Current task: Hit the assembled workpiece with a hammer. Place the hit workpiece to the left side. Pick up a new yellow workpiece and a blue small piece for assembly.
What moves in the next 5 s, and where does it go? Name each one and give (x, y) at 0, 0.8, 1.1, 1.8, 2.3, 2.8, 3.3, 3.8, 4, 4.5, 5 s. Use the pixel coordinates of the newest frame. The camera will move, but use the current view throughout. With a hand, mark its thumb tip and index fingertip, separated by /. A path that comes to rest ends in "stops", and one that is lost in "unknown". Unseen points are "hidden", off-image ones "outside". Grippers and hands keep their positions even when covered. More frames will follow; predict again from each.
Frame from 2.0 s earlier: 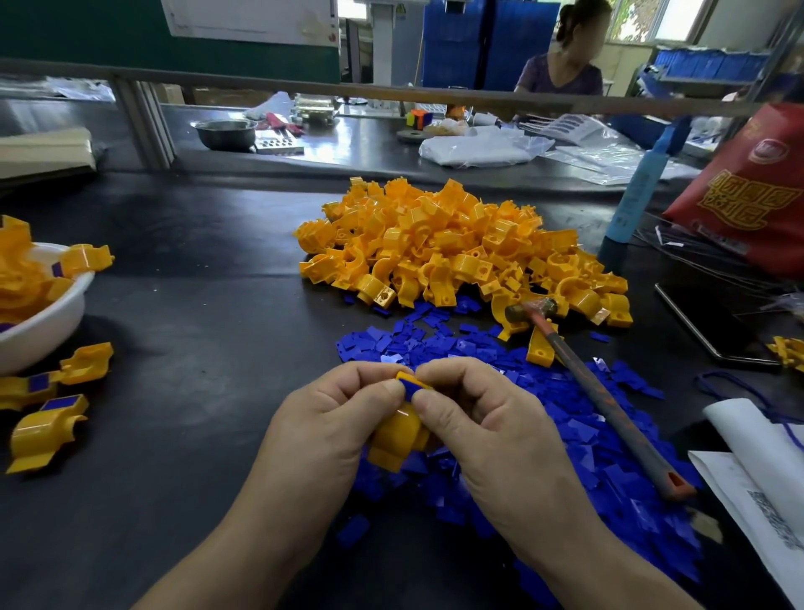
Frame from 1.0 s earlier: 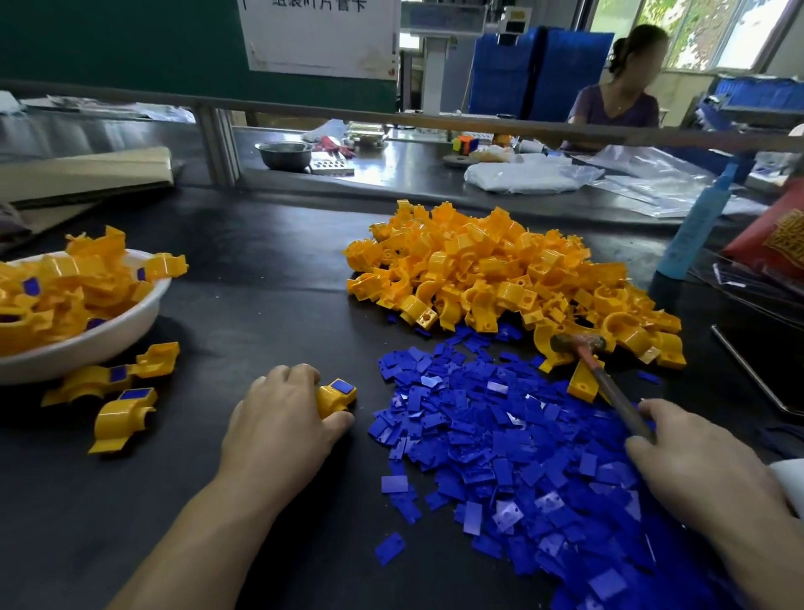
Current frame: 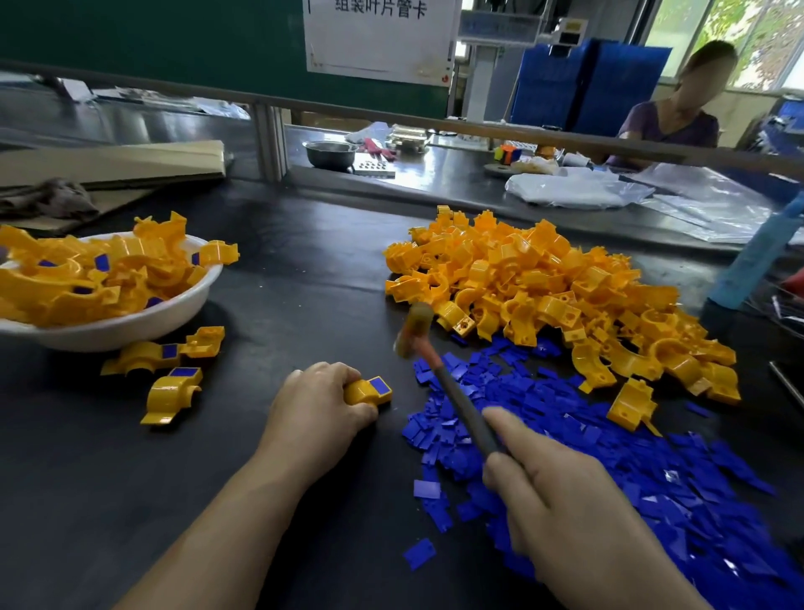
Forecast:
hammer with grey and orange handle: (460, 400) (643, 409) (682, 416) (683, 479) stops
yellow plastic pipe clamp: (364, 392) (279, 360) (218, 372) stops
small blue plastic plate: (379, 385) (282, 355) (238, 355) stops
yellow plastic pipe clamp: (633, 406) (633, 406) (633, 406) (640, 396) (646, 388) (536, 441) (472, 432) (487, 461) (497, 464) (492, 468) (473, 456)
left hand: (374, 397)/(360, 367) (291, 375)/(254, 334) (340, 377)/(288, 352) (371, 389)/(334, 364) (438, 406)/(421, 353) (544, 459)/(531, 438) (475, 429)/(473, 392) (503, 451)/(484, 411) (515, 460)/(492, 411) (505, 455)/(488, 415) (483, 437)/(473, 406)
right hand: (478, 440)/(467, 387) (650, 437)/(645, 405) (678, 441)/(676, 410) (605, 378)/(632, 365) (653, 366)/(652, 354) (535, 412)/(499, 451) (513, 462)/(521, 450) (536, 441)/(542, 460) (543, 431)/(522, 438) (540, 444)/(521, 422) (523, 457)/(530, 464)

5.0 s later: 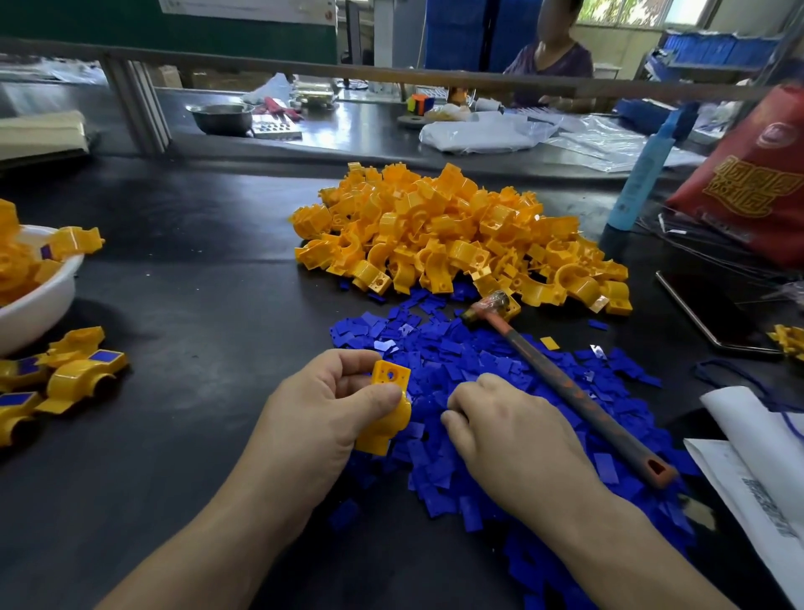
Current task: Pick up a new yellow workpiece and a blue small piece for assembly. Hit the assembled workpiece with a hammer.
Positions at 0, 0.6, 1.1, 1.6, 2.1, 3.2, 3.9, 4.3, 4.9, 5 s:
hammer with grey and orange handle: (573, 392) (573, 392) (573, 392) (573, 392) (573, 392) (488, 333) (328, 393) (318, 380) (471, 358) (483, 359)
yellow plastic pipe clamp: (386, 409) (393, 416) (401, 417) (413, 426) (411, 435) (278, 383) (288, 375) (289, 375) (244, 373) (188, 364)
small blue plastic plate: hidden hidden hidden (414, 382) (411, 386) (284, 376) (292, 368) (291, 370) (265, 357) (210, 355)
left hand: (393, 388)/(382, 360) (406, 398)/(395, 365) (414, 406)/(403, 364) (423, 389)/(424, 374) (408, 392)/(417, 381) (290, 380)/(260, 368) (303, 371)/(273, 354) (301, 375)/(271, 357) (364, 384)/(322, 326) (321, 371)/(260, 329)
right hand: (435, 399)/(446, 404) (447, 381)/(449, 390) (438, 379)/(434, 390) (428, 383)/(414, 364) (426, 389)/(410, 378) (508, 349)/(488, 334) (388, 408)/(361, 365) (399, 403)/(363, 386) (494, 381)/(488, 336) (504, 380)/(497, 345)

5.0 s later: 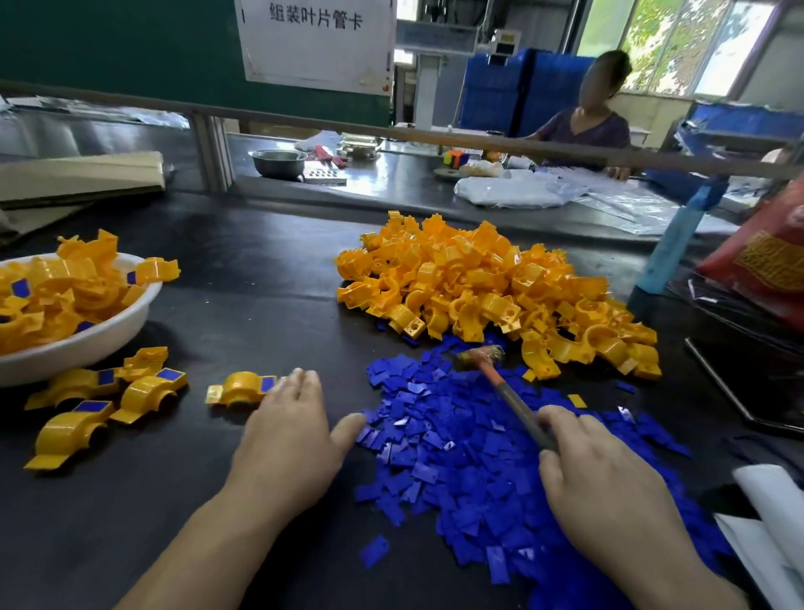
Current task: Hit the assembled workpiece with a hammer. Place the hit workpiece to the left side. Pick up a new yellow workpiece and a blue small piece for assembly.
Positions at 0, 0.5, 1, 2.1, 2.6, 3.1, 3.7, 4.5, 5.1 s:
hammer with grey and orange handle: (525, 415) (522, 442) (522, 442) (522, 442) (522, 442) (522, 442) (522, 442) (522, 442) (533, 426)
yellow plastic pipe clamp: (241, 389) (60, 470) stops
small blue plastic plate: (268, 384) (87, 467) stops
yellow plastic pipe clamp: (539, 357) (539, 357) (536, 349) (411, 449) (412, 450) (432, 477) (444, 471) (392, 433) (311, 404)
small blue plastic plate: hidden hidden hidden hidden hidden (447, 435) (447, 434) (404, 402) (324, 393)
left hand: (360, 407)/(307, 363) (330, 399)/(282, 368) (353, 412)/(317, 382) (414, 414)/(414, 415) (417, 415)/(420, 417) (450, 441)/(453, 434) (441, 436)/(452, 427) (389, 400)/(406, 393) (327, 422)/(293, 394)
right hand: (535, 434)/(528, 399) (550, 384)/(555, 363) (535, 361)/(535, 352) (452, 454)/(465, 458) (470, 444)/(473, 458) (450, 452)/(444, 457) (465, 436)/(446, 413) (471, 427)/(468, 388) (533, 425)/(524, 409)

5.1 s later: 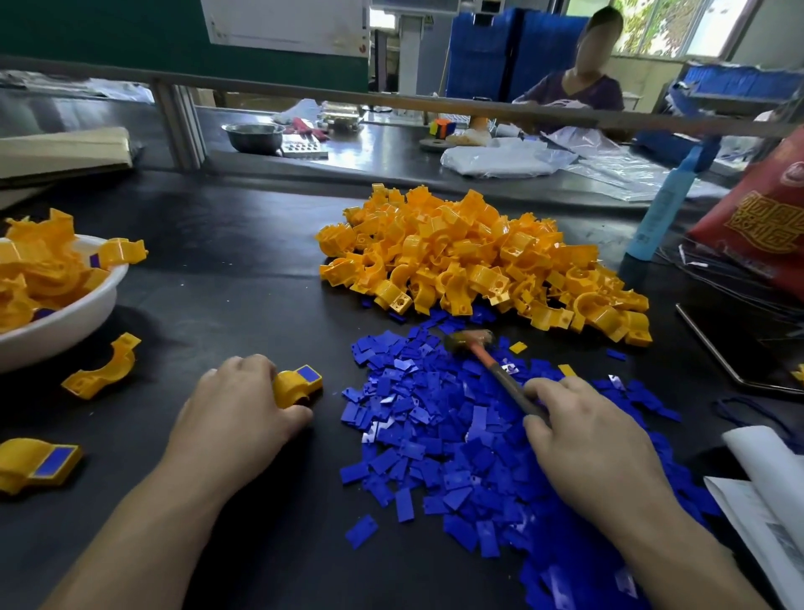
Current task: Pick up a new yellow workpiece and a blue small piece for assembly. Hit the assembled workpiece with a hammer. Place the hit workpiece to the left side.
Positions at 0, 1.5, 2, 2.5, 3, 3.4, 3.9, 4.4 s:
hammer with grey and orange handle: (521, 399) (532, 377) (593, 383) (611, 410) (628, 434) stops
yellow plastic pipe clamp: (295, 385) (267, 375) (48, 414) stops
small blue plastic plate: (308, 374) (274, 369) (71, 406) stops
handful of yellow pipe clamps: hidden hidden hidden (490, 226) (463, 218) (456, 261) (460, 344) (484, 394)
left hand: (310, 403)/(274, 376) (266, 379)/(228, 341) (264, 364)/(190, 348) (342, 395)/(312, 356) (346, 428)/(309, 446) (343, 418)/(306, 433) (348, 380)/(318, 370) (340, 371)/(307, 355)
right hand: (522, 397)/(514, 382) (523, 394)/(513, 367) (594, 396)/(594, 371) (497, 333)/(521, 291) (422, 198)/(450, 179) (419, 240)/(434, 230) (437, 338)/(440, 305) (499, 353)/(474, 340)

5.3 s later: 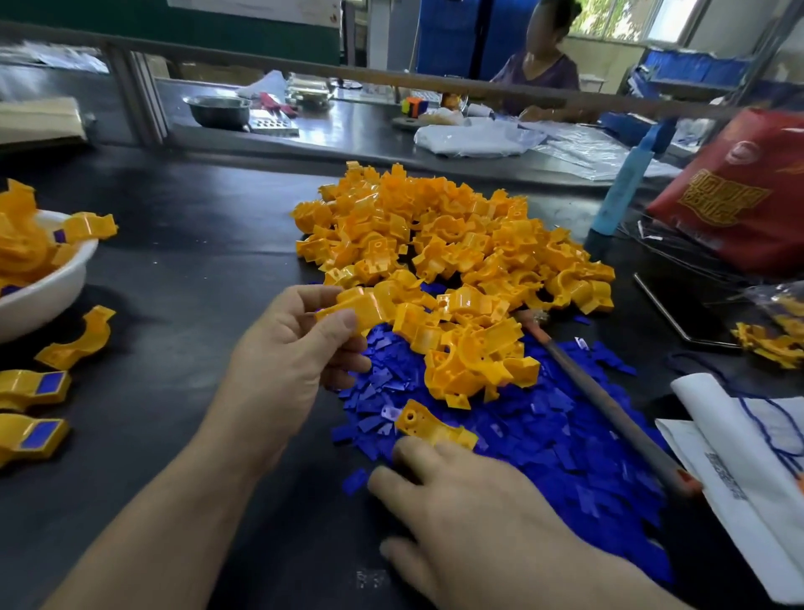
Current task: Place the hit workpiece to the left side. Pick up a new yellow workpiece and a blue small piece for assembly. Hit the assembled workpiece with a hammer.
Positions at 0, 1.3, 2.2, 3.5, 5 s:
hammer with grey and orange handle: (601, 397) (601, 397) (601, 397) (601, 397) (487, 348)
yellow plastic pipe clamp: (361, 309) (401, 391) (418, 377) (420, 395) (300, 369)
small blue plastic plate: hidden hidden (424, 368) (424, 363) (314, 364)
left hand: (348, 312)/(349, 296) (402, 383)/(395, 364) (423, 371)/(413, 341) (410, 364)/(420, 355) (315, 376)/(290, 354)
right hand: (368, 538)/(350, 464) (445, 357)/(439, 380) (436, 358)/(433, 383) (436, 364)/(416, 355) (478, 373)/(465, 332)

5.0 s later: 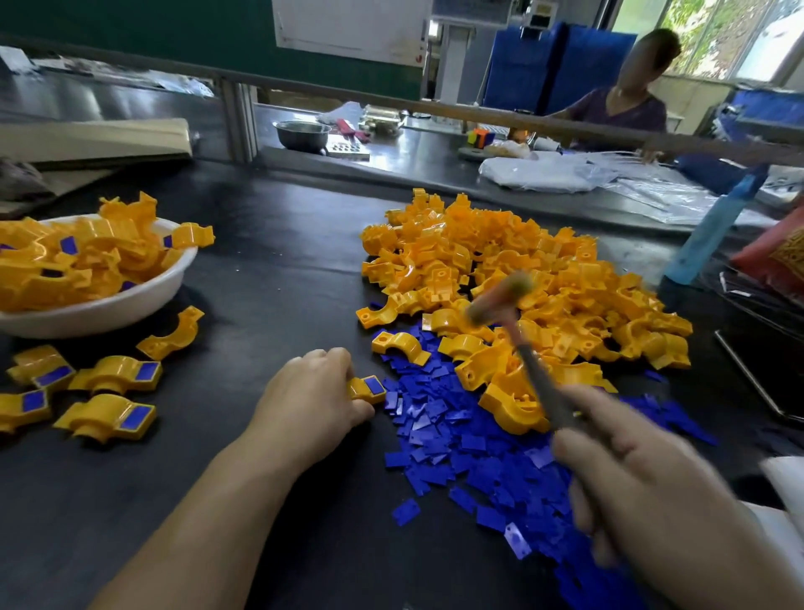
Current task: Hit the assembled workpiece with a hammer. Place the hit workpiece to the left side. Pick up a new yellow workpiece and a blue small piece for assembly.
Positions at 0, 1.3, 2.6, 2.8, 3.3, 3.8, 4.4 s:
hammer with grey and orange handle: (548, 392) (605, 372) (649, 439) stops
yellow plastic pipe clamp: (364, 390) (326, 323) (211, 361) stops
yellow plastic pipe clamp: (513, 409) (513, 409) (481, 401) (476, 423) (417, 388) (426, 405) (452, 425)
left hand: (373, 398)/(352, 373) (332, 301)/(332, 322) (481, 380)/(492, 378) (491, 414)/(489, 375) (442, 392)/(438, 360) (449, 390)/(443, 385) (473, 411)/(468, 403)
right hand: (550, 424)/(542, 381) (602, 392)/(608, 354) (518, 399)/(477, 396) (515, 404)/(477, 412) (476, 488)/(488, 423) (499, 416)/(484, 418) (506, 407)/(493, 397)

